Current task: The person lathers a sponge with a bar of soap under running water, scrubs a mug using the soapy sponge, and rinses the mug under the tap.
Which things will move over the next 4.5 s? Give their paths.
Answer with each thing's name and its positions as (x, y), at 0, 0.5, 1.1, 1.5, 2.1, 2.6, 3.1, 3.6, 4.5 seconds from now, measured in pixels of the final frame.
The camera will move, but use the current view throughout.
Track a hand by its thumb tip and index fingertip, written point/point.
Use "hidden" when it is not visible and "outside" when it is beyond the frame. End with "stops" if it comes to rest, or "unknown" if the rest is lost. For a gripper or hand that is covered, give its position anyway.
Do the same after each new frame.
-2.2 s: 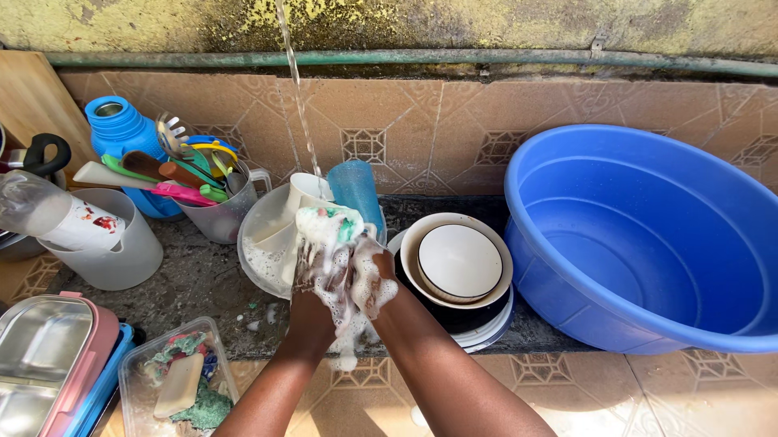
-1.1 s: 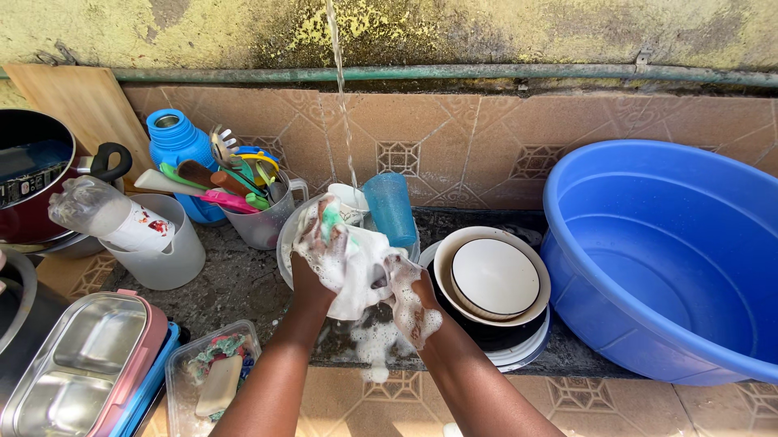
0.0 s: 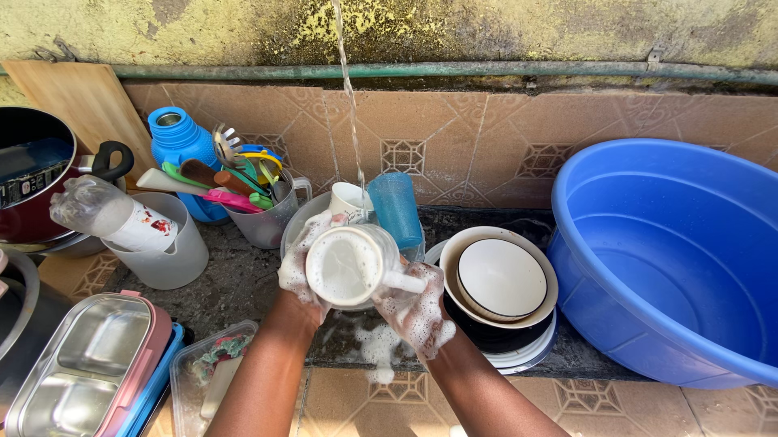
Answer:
white ceramic mug with handle: (353, 263) (358, 259) (379, 266) (375, 273) (356, 254) (346, 254) (341, 252) (261, 319) (378, 222)
green soapy sponge: (343, 273) (351, 249) (335, 246) (333, 240) (427, 288) (351, 271) (364, 302) (227, 388) hidden
left hand: (312, 226)/(339, 219) (381, 262)/(370, 236) (336, 251)/(334, 249) (336, 238)/(331, 244) (424, 295)/(420, 266) (361, 274)/(356, 252) (365, 321)/(354, 298) (238, 355)/(211, 341) (356, 232)/(354, 220)
right hand: (399, 267)/(380, 254) (391, 255)/(362, 240) (399, 260)/(374, 256) (395, 274)/(370, 256) (403, 254)/(368, 242) (374, 274)/(330, 242) (372, 283)/(361, 255) (273, 342)/(277, 312) (421, 219)/(406, 210)

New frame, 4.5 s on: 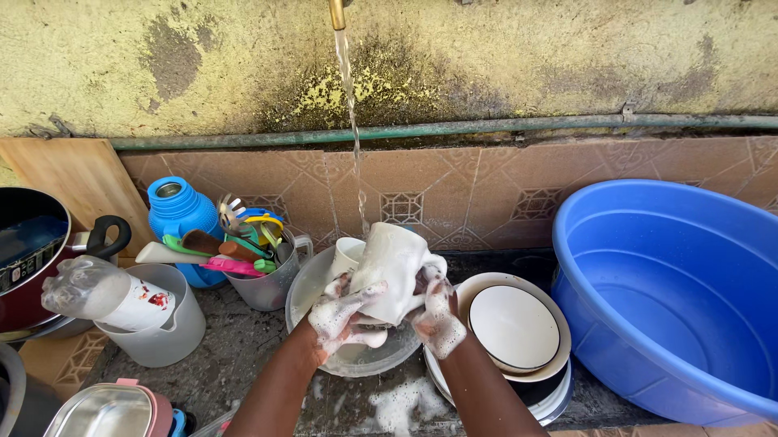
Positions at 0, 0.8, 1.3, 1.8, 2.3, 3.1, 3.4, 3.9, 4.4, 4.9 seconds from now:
white ceramic mug with handle: (389, 273) (371, 288) (353, 279) (337, 279) (345, 272) (388, 250) (378, 248) (382, 229) (365, 280) (383, 263)
left hand: (371, 287)/(365, 273) (383, 205)/(388, 210) (378, 205)/(381, 212) (380, 205)/(384, 212) (387, 207)/(387, 215) (380, 205)/(376, 213) (381, 195)/(381, 205) (365, 184)/(365, 193) (367, 189)/(368, 194) (355, 199)/(356, 195)
right hand: (430, 266)/(414, 258) (409, 261)/(388, 263) (394, 245)/(371, 249) (375, 228)/(350, 233) (386, 225)/(358, 234) (419, 255)/(395, 247) (389, 244)/(371, 237) (392, 230)/(374, 218) (410, 246)/(391, 257) (437, 243)/(413, 248)

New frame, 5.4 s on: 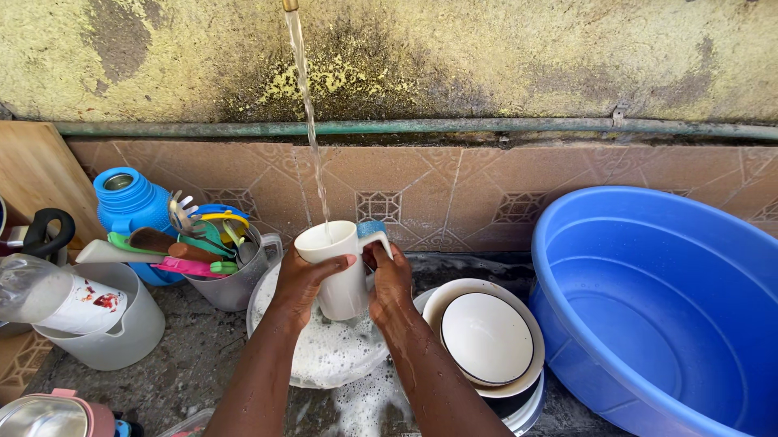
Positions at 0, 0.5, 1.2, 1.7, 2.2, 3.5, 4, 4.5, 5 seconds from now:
white ceramic mug with handle: (334, 269) (328, 256) (335, 268) (324, 268) (338, 282) (338, 304) (359, 270) (339, 282) (332, 310)
left hand: (352, 264)/(333, 235) (340, 242)/(323, 217) (346, 266)/(321, 224) (340, 266)/(318, 231) (351, 282)/(335, 236) (340, 246)/(345, 259) (346, 210)/(348, 216) (344, 220)/(354, 224) (346, 209)/(341, 199)
right hand: (377, 242)/(372, 243) (390, 285)/(388, 226) (390, 271)/(393, 229) (387, 247)/(380, 235) (378, 257)/(379, 243) (376, 280)/(361, 281) (391, 263)/(373, 261) (350, 288)/(345, 278) (359, 292)/(343, 298)

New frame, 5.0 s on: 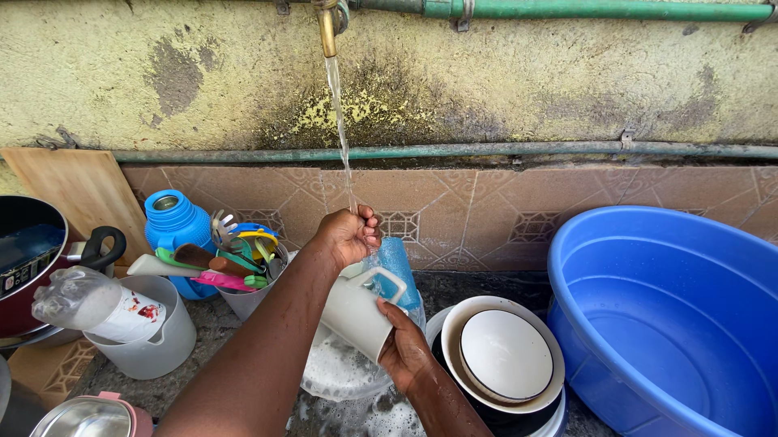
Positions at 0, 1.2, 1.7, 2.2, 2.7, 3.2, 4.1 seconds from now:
white ceramic mug with handle: (359, 316) (340, 283) (391, 271) (352, 294) (367, 266) (356, 257) (357, 269)
left hand: (372, 222)/(368, 213) (373, 231)/(372, 238) (369, 215)/(366, 228) (366, 200)/(368, 207) (351, 233)/(352, 254) (340, 241)/(355, 251) (337, 257)/(352, 262)
right hand: (385, 299)/(369, 305) (360, 271)/(363, 271) (420, 265)/(399, 262) (386, 261)/(366, 268) (353, 284)/(366, 273) (349, 290)/(356, 274) (360, 303)/(383, 227)

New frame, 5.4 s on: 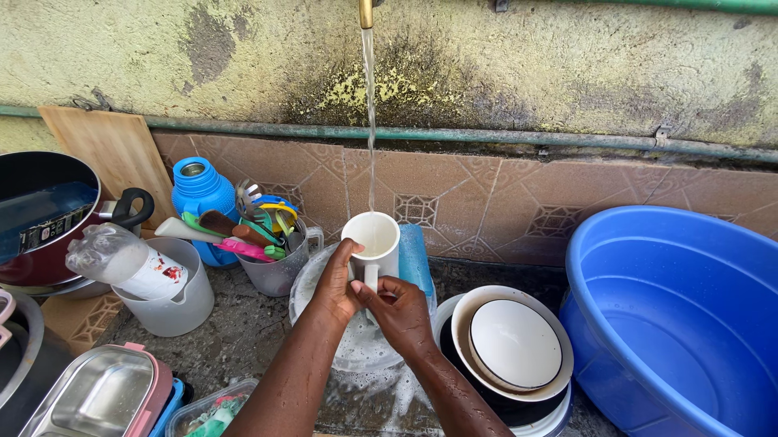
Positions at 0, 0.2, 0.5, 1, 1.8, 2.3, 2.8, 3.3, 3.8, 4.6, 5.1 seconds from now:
white ceramic mug with handle: (372, 249) (372, 248) (393, 262) (379, 260) (350, 272) (352, 282) (365, 270) (390, 237) (382, 251) (372, 249) (375, 254)
left hand: (358, 245)/(369, 244) (362, 243)/(372, 249) (366, 243)/(364, 253) (386, 267)/(390, 264) (382, 200)/(388, 206) (385, 210)/(383, 214) (385, 209)/(371, 215) (390, 190)/(392, 199) (373, 202)/(366, 189) (389, 265)/(373, 225) (388, 253)/(378, 233)
right hand: (362, 282)/(364, 298) (372, 278)/(372, 283) (414, 248)/(415, 259) (417, 216)/(406, 241) (386, 240)/(381, 241) (370, 251)/(368, 243) (417, 252)/(418, 272) (445, 244)/(436, 263) (414, 232)/(413, 253) (412, 235)/(417, 223) (426, 234)/(405, 233)

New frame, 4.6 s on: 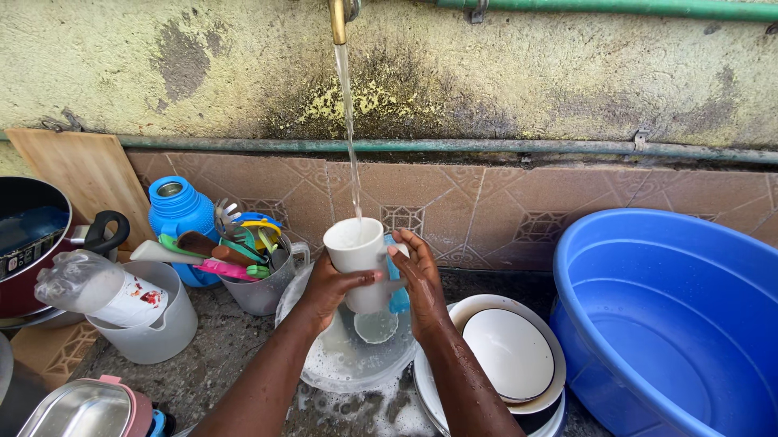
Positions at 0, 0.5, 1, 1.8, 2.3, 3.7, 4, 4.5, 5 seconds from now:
white ceramic mug with handle: (359, 263) (363, 268) (364, 270) (377, 266) (375, 276) (383, 242) (351, 287) (367, 266) (348, 290)
left hand: (377, 279)/(359, 239) (376, 267)/(365, 246) (385, 280)/(369, 245) (368, 229)/(344, 200) (393, 272)/(403, 270) (375, 190)/(374, 204) (378, 193)/(377, 203) (374, 296)/(353, 226) (373, 267)/(362, 277)
right hand: (399, 248)/(404, 234) (414, 246)/(392, 244) (392, 266)/(391, 258) (428, 243)/(409, 263) (424, 227)/(403, 243) (404, 263)/(398, 258) (401, 243)/(384, 256) (425, 240)/(405, 248) (394, 268)/(388, 288)

